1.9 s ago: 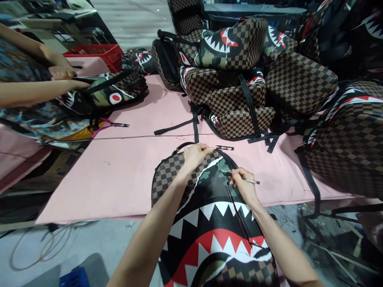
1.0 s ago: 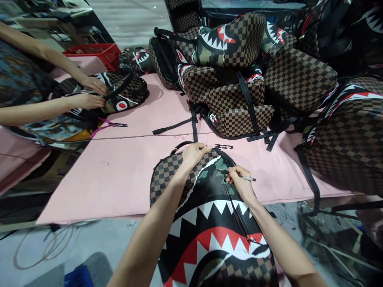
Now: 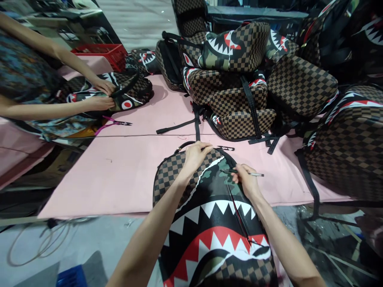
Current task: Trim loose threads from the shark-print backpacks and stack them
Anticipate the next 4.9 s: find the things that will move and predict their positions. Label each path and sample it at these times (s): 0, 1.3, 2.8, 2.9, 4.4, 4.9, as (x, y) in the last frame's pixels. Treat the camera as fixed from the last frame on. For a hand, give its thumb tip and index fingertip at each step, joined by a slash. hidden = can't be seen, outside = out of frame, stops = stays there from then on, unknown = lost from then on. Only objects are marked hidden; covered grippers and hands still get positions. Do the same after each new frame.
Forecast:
checkered shark-print backpack: (212, 217) (212, 218) outside outside outside outside
pen: (248, 174) (175, 133) stops
left hand: (210, 146)/(210, 147) (158, 211)/(166, 215) (238, 274)/(263, 232) (239, 278)/(265, 237) outside unknown
right hand: (237, 164)/(234, 170) (231, 157)/(232, 154) outside outside outside (227, 231)/(222, 223)

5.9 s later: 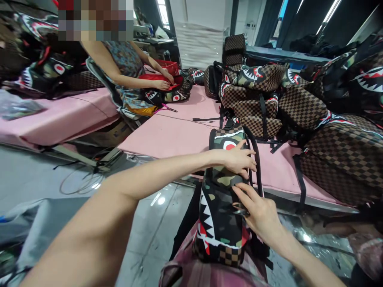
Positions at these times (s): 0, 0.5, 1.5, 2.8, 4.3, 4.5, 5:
checkered shark-print backpack: (227, 195) (223, 195) (239, 187) (241, 202) (256, 157) stops
black thread snips: (241, 210) (222, 202) hidden (272, 195) (271, 132) (271, 131) (272, 129)
left hand: (246, 177)/(254, 176) (233, 176)/(249, 168) (223, 212)/(223, 215) (234, 146)/(227, 154) (246, 121)/(244, 134) (248, 121)/(246, 135) (246, 119)/(243, 133)
right hand: (245, 203)/(233, 189) (223, 201)/(226, 195) (245, 230)/(236, 227) (264, 193)/(270, 177) (280, 132)/(276, 129) (279, 129)/(276, 128) (280, 129)/(275, 126)

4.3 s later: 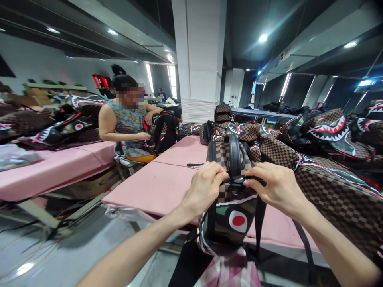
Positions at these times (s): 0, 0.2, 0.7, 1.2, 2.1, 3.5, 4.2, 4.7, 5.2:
checkered shark-print backpack: (232, 199) (232, 199) (231, 200) (226, 200) (236, 192) (247, 197) (235, 191) (226, 185) (220, 192)
black thread snips: (241, 179) (241, 178) (241, 176) (239, 176) hidden (267, 181) (261, 209) (274, 165) (233, 169)
left hand: (223, 172)/(223, 181) (224, 172)/(224, 182) (222, 171)/(221, 181) (213, 163)/(205, 181) (236, 141)/(232, 144) (261, 184)/(252, 185) (206, 151)/(200, 147) (246, 185)/(247, 190) (257, 202)/(259, 202)
right hand: (246, 179)/(245, 176) (246, 177)/(244, 175) (246, 177)/(244, 174) (246, 175)/(244, 174) (274, 174)/(268, 172) (272, 182)/(267, 181) (254, 200)/(251, 191) (265, 160)/(254, 156) (236, 166)/(237, 169)

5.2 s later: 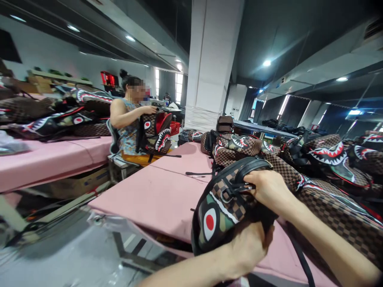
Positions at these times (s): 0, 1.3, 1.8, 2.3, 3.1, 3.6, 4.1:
checkered shark-print backpack: (230, 211) hidden hidden (249, 191) (250, 196) (246, 197) (247, 200)
black thread snips: (245, 188) hidden hidden (290, 183) (284, 165) (257, 160) (260, 157)

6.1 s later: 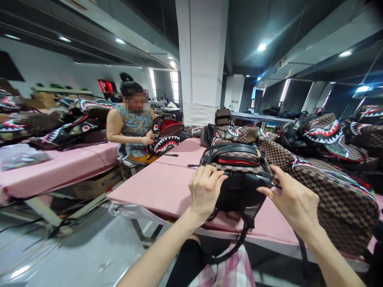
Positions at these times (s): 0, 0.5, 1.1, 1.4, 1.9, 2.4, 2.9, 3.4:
checkered shark-print backpack: (236, 183) (232, 179) (231, 179) (232, 178) (233, 181) (223, 233) (217, 229) (218, 225)
black thread snips: (276, 183) (237, 167) (231, 164) (235, 166) hidden hidden hidden hidden
left hand: (224, 175)/(223, 174) (221, 167)/(223, 172) (223, 167)/(224, 172) (216, 167)/(218, 180) (222, 184)/(223, 188) (218, 160)/(221, 162) (208, 198)/(217, 202) (207, 197)/(216, 200)
right hand: (263, 184)/(271, 170) (246, 167)/(240, 163) (242, 166)/(234, 164) (241, 163)/(237, 162) unknown

